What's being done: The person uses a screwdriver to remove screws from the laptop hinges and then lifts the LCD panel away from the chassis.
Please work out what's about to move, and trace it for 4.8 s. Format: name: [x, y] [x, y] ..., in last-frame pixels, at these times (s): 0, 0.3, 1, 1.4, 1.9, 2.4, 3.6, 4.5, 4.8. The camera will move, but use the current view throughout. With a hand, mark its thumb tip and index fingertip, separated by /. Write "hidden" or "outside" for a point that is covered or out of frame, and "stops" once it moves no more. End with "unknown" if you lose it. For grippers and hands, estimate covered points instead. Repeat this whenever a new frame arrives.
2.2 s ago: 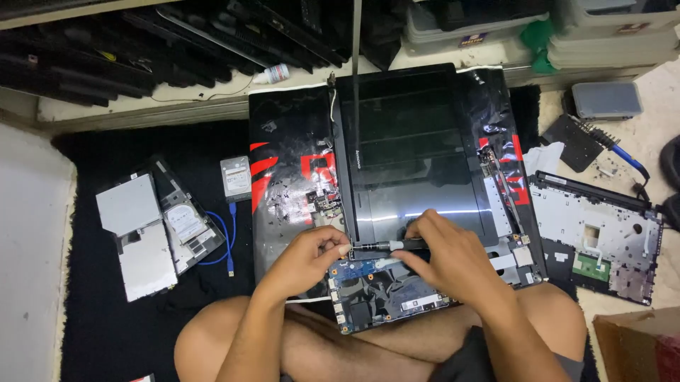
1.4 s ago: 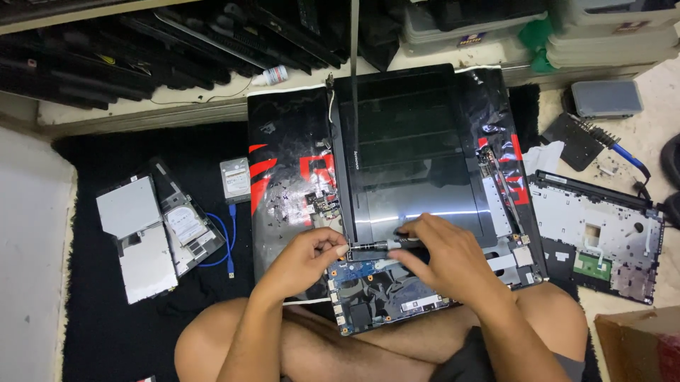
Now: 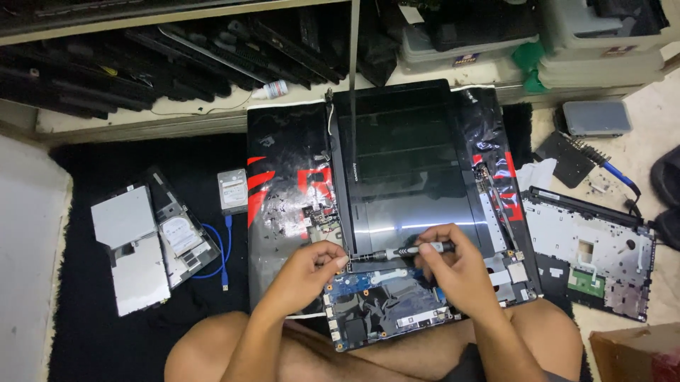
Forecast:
black and grey precision screwdriver: [406, 253] [405, 253] [402, 253] [401, 253] [403, 252] [417, 248] [415, 241] [414, 245] [410, 248]
left hand: [345, 259]/[346, 266] [344, 260]/[346, 266] [258, 190]/[255, 190] [261, 178]/[260, 178] [261, 179]/[262, 178] [347, 255]/[348, 245] [272, 184]/[267, 180] [266, 233]/[274, 240] [326, 253]/[331, 248]
right hand: [424, 245]/[423, 242] [417, 258]/[419, 241] [418, 253]/[416, 244] [416, 253]/[416, 244] [416, 251]/[417, 242] [435, 245]/[436, 242] [431, 241]/[435, 238] [431, 244]/[434, 239] [426, 247]/[427, 243]

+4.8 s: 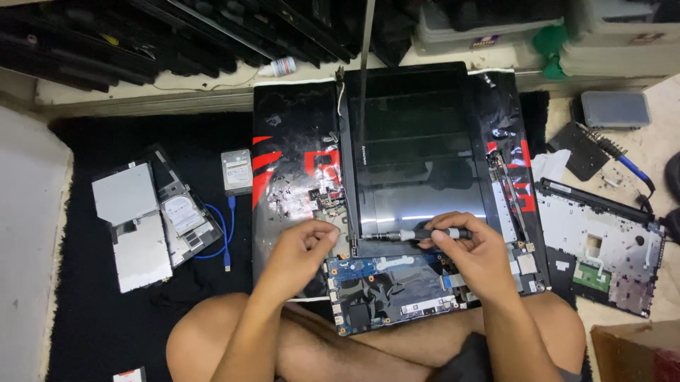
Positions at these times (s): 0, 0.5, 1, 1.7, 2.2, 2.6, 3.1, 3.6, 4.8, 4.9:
left hand: [332, 236]/[337, 231] [349, 242]/[351, 237] [350, 239]/[353, 241] [350, 238]/[353, 243] [348, 239]/[353, 243] [350, 241]/[356, 245] [350, 241]/[356, 244] [350, 239]/[359, 243] [350, 241]/[354, 240] [350, 242]/[353, 240]
right hand: [436, 234]/[436, 229] [430, 235]/[430, 230] [429, 235]/[428, 229] [424, 242]/[425, 231] [423, 229]/[418, 239] [422, 239]/[418, 231] stops

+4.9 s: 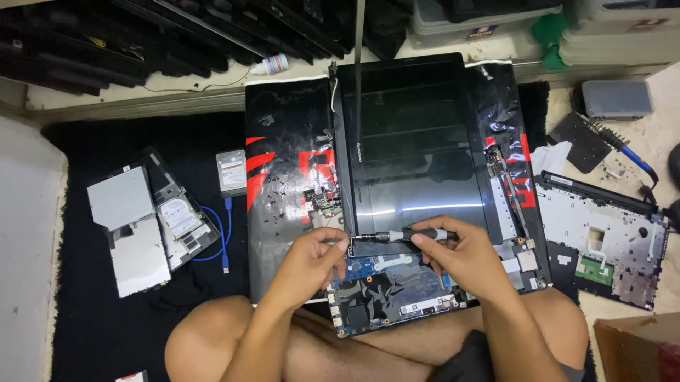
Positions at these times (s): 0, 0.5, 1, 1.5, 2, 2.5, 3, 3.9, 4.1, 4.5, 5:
right hand: [418, 238]/[414, 230] [418, 240]/[414, 231] [417, 244]/[415, 229] [416, 241]/[414, 227] [415, 240]/[413, 231] [415, 236]/[412, 232] [413, 243]/[411, 231] [414, 241]/[410, 229] [415, 246]/[412, 225] [420, 228]/[412, 236] [420, 229]/[417, 248]

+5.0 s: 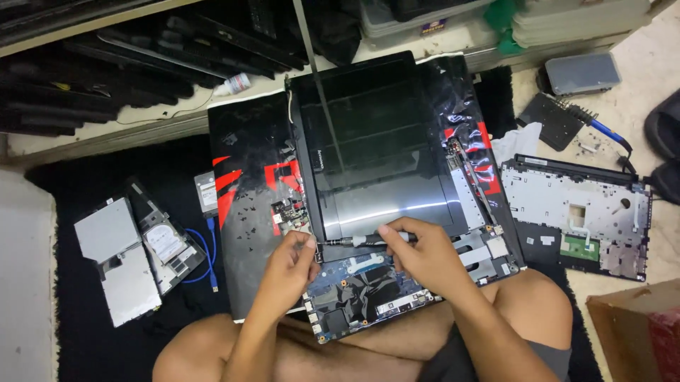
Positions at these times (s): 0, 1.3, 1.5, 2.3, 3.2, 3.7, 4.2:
black and grey precision screwdriver: [370, 240] [456, 176] [489, 180] hidden hidden [23, 148] [124, 132]
black laptop LCD panel: [374, 152] [371, 158] [376, 150] [462, 56] [114, 123] outside [79, 145]
left hand: [314, 240]/[314, 250] [238, 214]/[244, 212] [225, 211]/[233, 211] [221, 213]/[227, 195] [245, 216]/[238, 191] [234, 221]/[229, 198] [228, 222]/[226, 198]
right hand: [380, 229]/[382, 248] [433, 189]/[447, 185] [442, 185]/[462, 167] [619, 87]/[612, 43] unknown

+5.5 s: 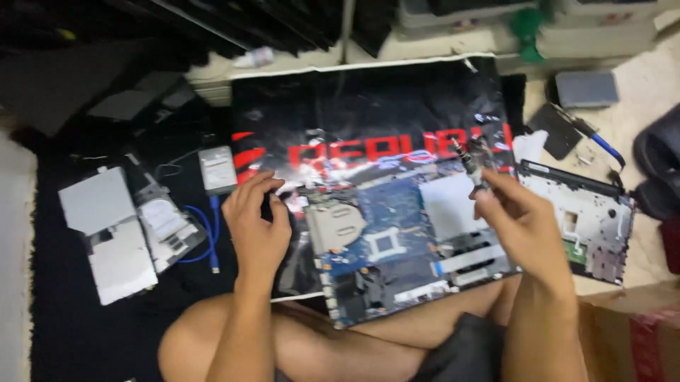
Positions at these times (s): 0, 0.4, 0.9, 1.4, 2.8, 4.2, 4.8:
black and grey precision screwdriver: [473, 173] [507, 187] [506, 168] [499, 171] [491, 172] stops
laptop chassis with blue motherboard: [409, 237] [419, 230] [410, 231] [399, 227] [397, 224] [394, 222] [403, 225]
left hand: [274, 200]/[283, 185] [297, 214]/[310, 202] [303, 237]/[301, 246] [291, 234]/[289, 225] [308, 187]/[304, 180] [323, 190]/[333, 192] [340, 213]/[344, 210]
right hand: [477, 193]/[475, 177] [504, 195]/[510, 177] [516, 189]/[510, 188] [511, 192]/[503, 190] [501, 185]/[494, 180] [495, 185]/[488, 180] [494, 184]/[492, 180]

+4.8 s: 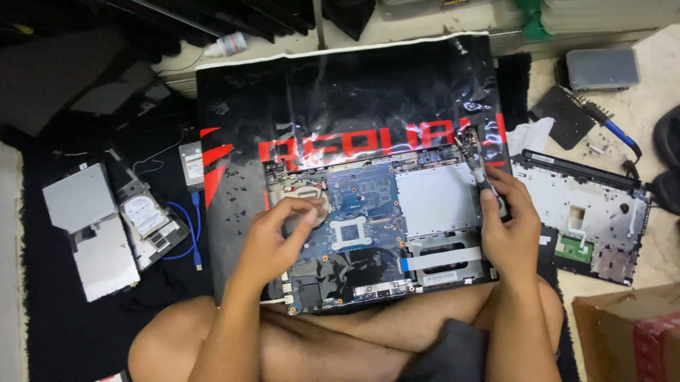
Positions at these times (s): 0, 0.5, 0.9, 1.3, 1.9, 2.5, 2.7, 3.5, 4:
black and grey precision screwdriver: [481, 177] [512, 168] [506, 174] [498, 184] [488, 195] [500, 195] [498, 197] [512, 172] [497, 173]
laptop chassis with blue motherboard: [382, 229] [383, 227] [381, 228] [365, 211] [339, 188] [359, 178] [363, 172] [381, 194] [380, 200]
left hand: [316, 214]/[320, 211] [267, 198]/[267, 213] [277, 232]/[276, 244] [258, 223]/[248, 204] [212, 210]/[206, 166] [263, 232]/[278, 198] [274, 239]/[277, 199] [294, 268]/[293, 206] [294, 241]/[289, 243]
right hand: [487, 189]/[486, 184] [519, 193]/[511, 186] [513, 198]/[509, 197] [509, 203]/[492, 203] [498, 205]/[479, 208] [506, 205]/[491, 203] [505, 205]/[491, 207] [515, 193]/[507, 191] [506, 193]/[496, 188]

